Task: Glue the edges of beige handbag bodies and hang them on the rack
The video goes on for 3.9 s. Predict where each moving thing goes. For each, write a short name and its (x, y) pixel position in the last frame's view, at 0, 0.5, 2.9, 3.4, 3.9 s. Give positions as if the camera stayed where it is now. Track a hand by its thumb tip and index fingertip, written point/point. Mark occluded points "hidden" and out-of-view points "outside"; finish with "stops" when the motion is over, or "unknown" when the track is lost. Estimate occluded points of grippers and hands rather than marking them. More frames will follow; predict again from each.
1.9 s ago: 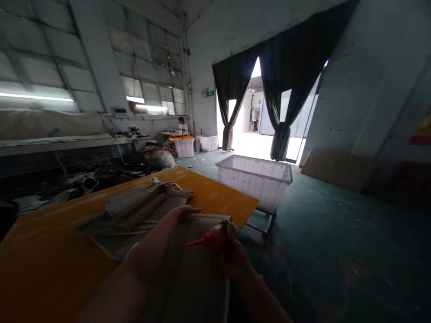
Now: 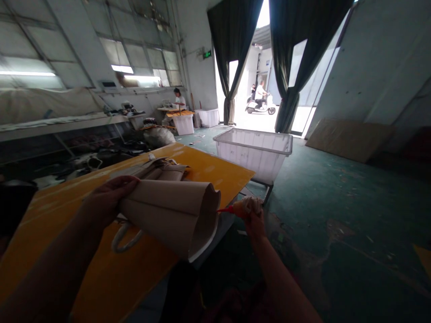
beige handbag body: (174, 213) hidden (169, 237) (166, 245) (167, 243)
glue bottle with red nozzle: (243, 209) (243, 209) (240, 243) (241, 258) (244, 234)
right hand: (247, 208)/(254, 203) (246, 209)/(254, 203) (246, 241)/(253, 232) (248, 253)/(255, 241) (247, 231)/(255, 228)

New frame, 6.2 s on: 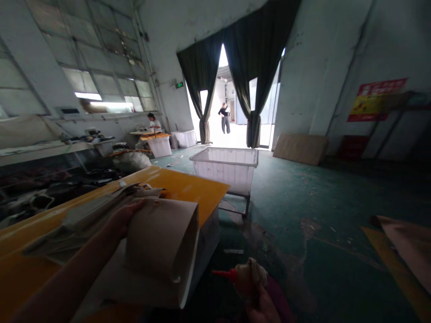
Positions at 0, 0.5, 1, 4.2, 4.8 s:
beige handbag body: (156, 247) (158, 250) (160, 252) (160, 258) (160, 259)
glue bottle with red nozzle: (243, 277) hidden hidden (223, 297) (227, 292)

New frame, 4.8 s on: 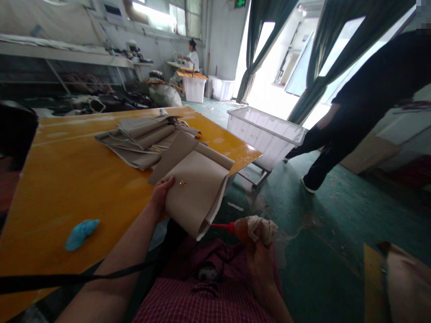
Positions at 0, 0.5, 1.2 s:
glue bottle with red nozzle: (244, 229) (235, 235) (250, 187)
right hand: (251, 233)/(258, 230) (245, 236)/(252, 232) (255, 185)/(260, 186)

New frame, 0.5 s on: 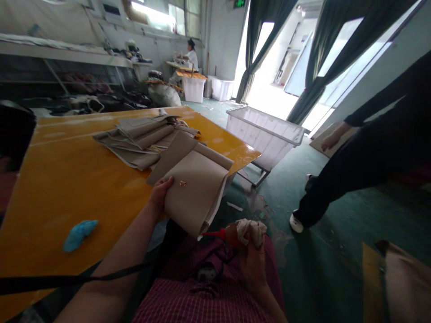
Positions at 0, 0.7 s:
glue bottle with red nozzle: (234, 235) (249, 187)
right hand: (244, 237)/(251, 232) (255, 185)/(259, 186)

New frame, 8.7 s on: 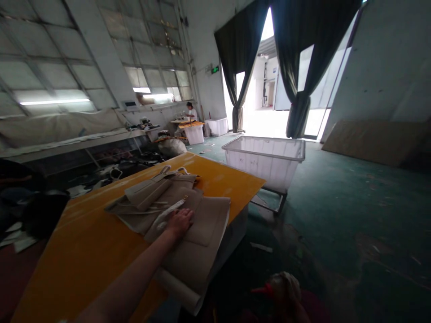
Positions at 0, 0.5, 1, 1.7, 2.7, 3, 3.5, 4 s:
beige handbag body: (195, 238) (203, 231) (207, 234) (207, 234) (206, 239) stops
glue bottle with red nozzle: hidden (284, 275) (274, 245) (264, 216) (262, 242) (260, 254) (256, 284) (271, 238)
left hand: (188, 222)/(192, 217) (204, 201)/(194, 210) (204, 201)/(200, 210) stops

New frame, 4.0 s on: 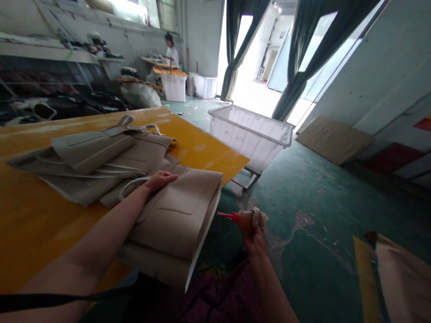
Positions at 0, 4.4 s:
beige handbag body: (176, 215) (143, 208)
glue bottle with red nozzle: (246, 219) (237, 251)
left hand: (181, 178)/(173, 184) (116, 232)/(104, 247)
right hand: (253, 217)/(254, 213) (247, 250)/(251, 244)

